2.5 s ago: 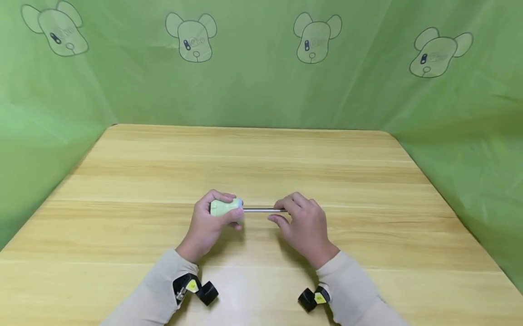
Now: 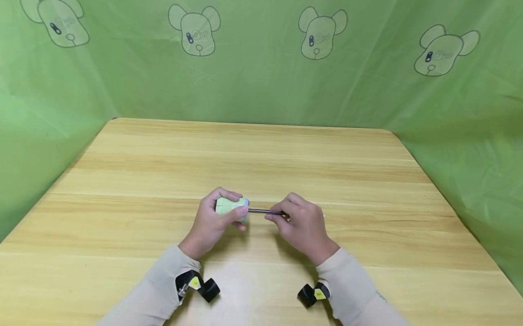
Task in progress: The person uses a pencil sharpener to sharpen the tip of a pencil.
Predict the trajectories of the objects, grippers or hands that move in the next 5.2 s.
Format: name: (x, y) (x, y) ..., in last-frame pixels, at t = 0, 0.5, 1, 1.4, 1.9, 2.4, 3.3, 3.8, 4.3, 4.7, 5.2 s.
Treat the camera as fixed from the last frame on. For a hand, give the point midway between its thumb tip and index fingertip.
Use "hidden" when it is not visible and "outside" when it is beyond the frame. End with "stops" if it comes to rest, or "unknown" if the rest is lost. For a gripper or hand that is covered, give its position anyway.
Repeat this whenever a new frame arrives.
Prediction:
green pencil sharpener with blue lid: (233, 209) (235, 209) (236, 208) (236, 209) (237, 209) (225, 200) (225, 202) (225, 203) (228, 203) stops
black striped pencil: (282, 213) (283, 211) (284, 210) (285, 210) (286, 211) (291, 201) (300, 199) (310, 203) (317, 207) (318, 212) (317, 216)
left hand: (256, 205) (258, 205) (259, 206) (260, 211) (261, 211) (248, 201) (249, 201) (247, 200) stops
right hand: (281, 213) (282, 211) (284, 211) (284, 210) (283, 211) (298, 200) (308, 199) (317, 193) (327, 194) (329, 197) (326, 202)

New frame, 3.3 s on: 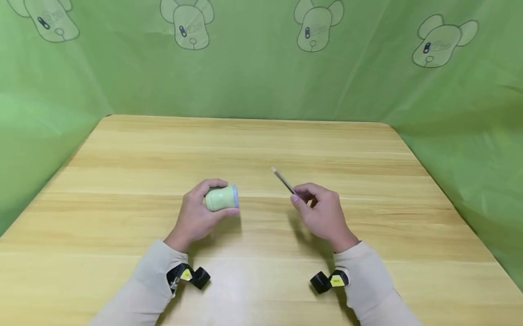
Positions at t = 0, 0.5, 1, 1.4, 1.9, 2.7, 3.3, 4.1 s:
black striped pencil: (297, 195) (307, 199) (314, 202) (315, 208) (314, 211) stops
left hand: (246, 198) (243, 196) (240, 194) (239, 194) (239, 197) (240, 199) (241, 199) (231, 188)
right hand: (305, 195) (315, 188) (324, 189) (326, 192) (324, 197) (323, 204) stops

